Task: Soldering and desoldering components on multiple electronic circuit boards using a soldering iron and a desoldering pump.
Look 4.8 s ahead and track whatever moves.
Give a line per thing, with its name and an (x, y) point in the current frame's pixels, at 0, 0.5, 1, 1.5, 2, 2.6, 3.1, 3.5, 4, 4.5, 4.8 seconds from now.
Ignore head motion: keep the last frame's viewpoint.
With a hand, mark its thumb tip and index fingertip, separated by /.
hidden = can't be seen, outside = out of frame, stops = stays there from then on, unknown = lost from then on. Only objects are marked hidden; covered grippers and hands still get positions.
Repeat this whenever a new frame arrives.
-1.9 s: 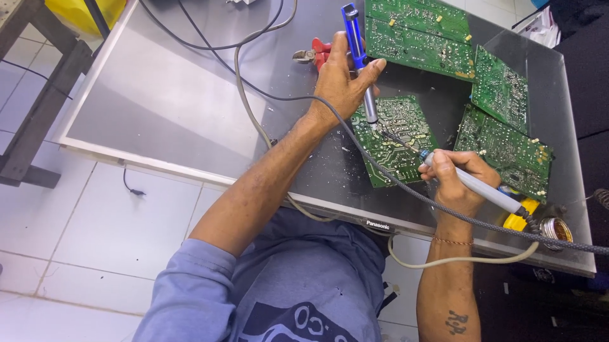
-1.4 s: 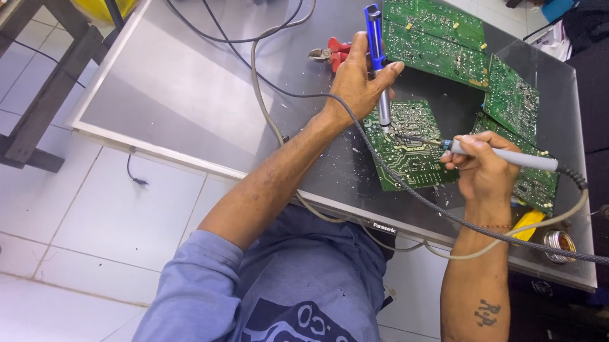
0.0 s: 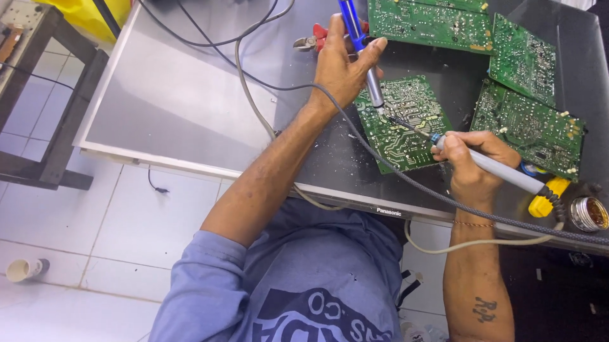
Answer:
blue and silver desoldering pump: (362, 51) (359, 48) (360, 48) (361, 47) (362, 46) (336, 10) (369, 25) (370, 39) (372, 49) (368, 52) (343, 41)
left hand: (382, 38)/(362, 31) (379, 32)/(360, 29) (382, 33)/(360, 31) (377, 27)/(363, 29) (373, 24)/(363, 26) outside outside (391, 29)/(375, 25) (391, 37)/(374, 32) (380, 36)/(372, 32) (350, 11)/(342, 17)

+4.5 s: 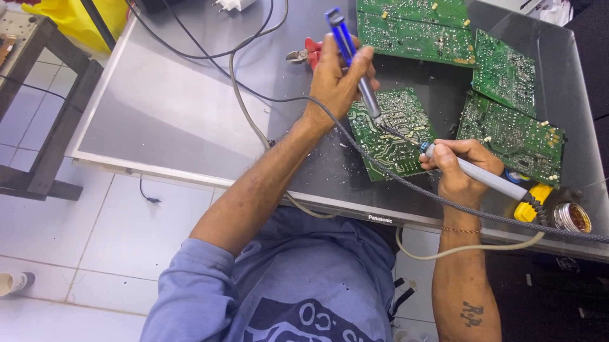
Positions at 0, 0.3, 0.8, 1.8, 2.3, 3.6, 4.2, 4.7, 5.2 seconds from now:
blue and silver desoldering pump: (356, 66) (332, 55) (345, 62) (347, 63) (346, 62) (337, 48) (344, 42) (354, 51) (356, 59)
left hand: (366, 51)/(359, 48) (337, 28)/(330, 33) (360, 44)/(346, 43) (363, 46)/(348, 46) (363, 46)/(348, 44) outside/(351, 38) outside/(356, 8) (374, 41)/(357, 30) (375, 50)/(358, 44)

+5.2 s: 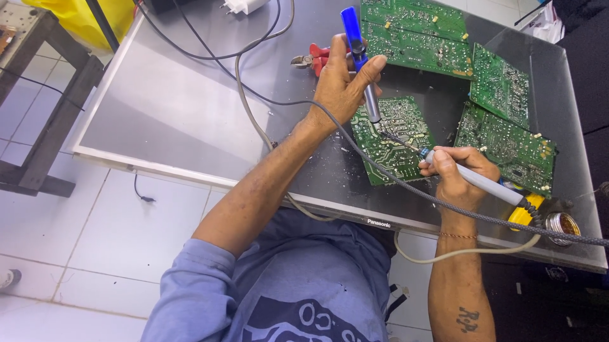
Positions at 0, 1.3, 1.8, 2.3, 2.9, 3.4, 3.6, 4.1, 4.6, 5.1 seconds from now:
blue and silver desoldering pump: (363, 66) (362, 70) (359, 73) (318, 68) (341, 109) (345, 102) stops
grey-handled soldering iron: (457, 169) (457, 168) (456, 168) (455, 171) (453, 170) (461, 170) (462, 170) (457, 177) (445, 189) (422, 194)
left hand: (382, 58)/(364, 51) (381, 61)/(362, 55) (376, 61)/(358, 60) (344, 44)/(328, 51) (369, 108)/(349, 106) (376, 104)/(362, 96) (377, 102)/(360, 94) (374, 109)/(365, 93) (369, 110)/(363, 93) (368, 108)/(360, 93)
right hand: (438, 152)/(435, 149) (438, 149)/(435, 151) (438, 149)/(434, 150) (439, 152)/(438, 141) (434, 151)/(435, 151) (446, 151)/(444, 155) (447, 150)/(445, 154) (441, 154)/(442, 159) (428, 162)/(432, 170) (408, 168)/(412, 177)

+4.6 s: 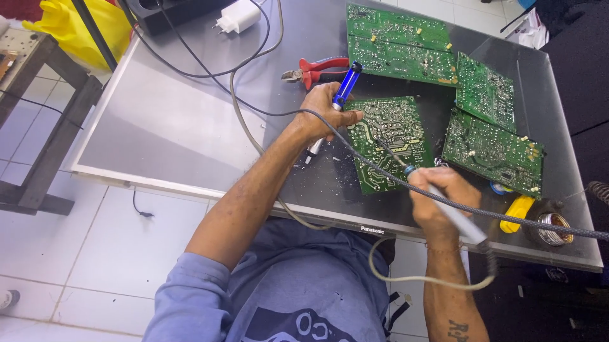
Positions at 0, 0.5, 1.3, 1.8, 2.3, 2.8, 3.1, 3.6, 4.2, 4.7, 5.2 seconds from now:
grey-handled soldering iron: (434, 194) (411, 200) (447, 182) (446, 185) (446, 183) (447, 179) (447, 180) (437, 187) (449, 174) (460, 162) (486, 119)
right hand: (416, 169)/(420, 176) (397, 175)/(401, 184) (429, 160)/(430, 169) (432, 162)/(432, 170) (431, 160)/(431, 167) (433, 156)/(434, 163) (431, 158)/(434, 162) (416, 169)/(426, 165) (429, 157)/(433, 151) (441, 155)/(446, 145) (465, 116)/(478, 109)

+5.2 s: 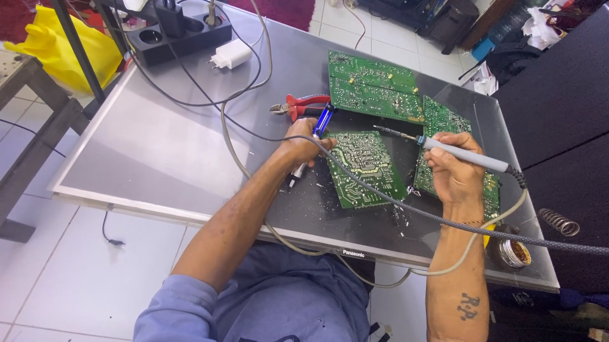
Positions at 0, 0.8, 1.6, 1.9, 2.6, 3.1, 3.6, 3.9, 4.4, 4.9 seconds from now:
grey-handled soldering iron: (449, 151) (429, 165) (422, 163) (418, 170) (418, 171) (407, 193) (384, 206) (406, 192) (402, 199) (418, 185)
right hand: (432, 148)/(443, 142) (413, 154)/(424, 162) (407, 154)/(415, 161) (401, 163)/(410, 165) (404, 161)/(415, 167) (385, 177)/(397, 186) (369, 188)/(374, 196) (386, 177)/(396, 186) (380, 184)/(392, 190) (402, 172)/(414, 180)

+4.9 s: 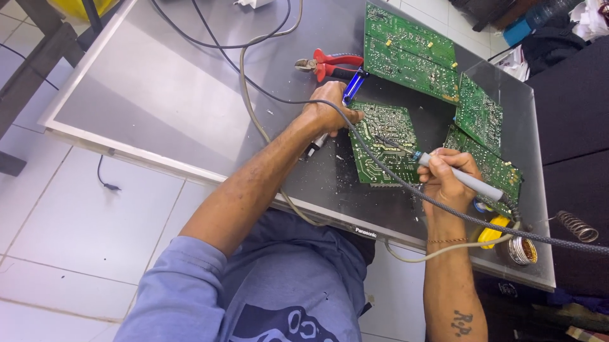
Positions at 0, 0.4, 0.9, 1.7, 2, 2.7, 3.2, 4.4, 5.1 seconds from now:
blue and silver desoldering pump: (338, 112) (338, 113) (337, 113) (337, 113) (337, 113) (336, 114) (336, 114) (338, 112) (354, 101)
grey-handled soldering iron: (448, 172) (449, 171) (450, 172) (444, 174) (445, 173) (443, 176) (451, 161) (450, 167) (460, 184)
small green circuit board: (384, 143) (385, 143) (385, 143) (384, 144) (384, 143) (383, 145) (384, 145) (386, 144) (400, 140)
left hand: (356, 116)/(349, 106) (357, 117)/(349, 106) (359, 117)/(352, 102) (355, 117)/(349, 107) (356, 117)/(349, 107) (356, 119)/(348, 109) (357, 119)/(348, 109) (359, 119)/(350, 107) (386, 107)/(372, 93)
right hand: (433, 155)/(443, 166) (435, 156)/(444, 164) (434, 157)/(444, 165) (429, 159)/(441, 168) (431, 159)/(440, 167) (427, 161)/(437, 167) (436, 149)/(442, 152) (436, 153)/(444, 161) (447, 171)/(453, 175)

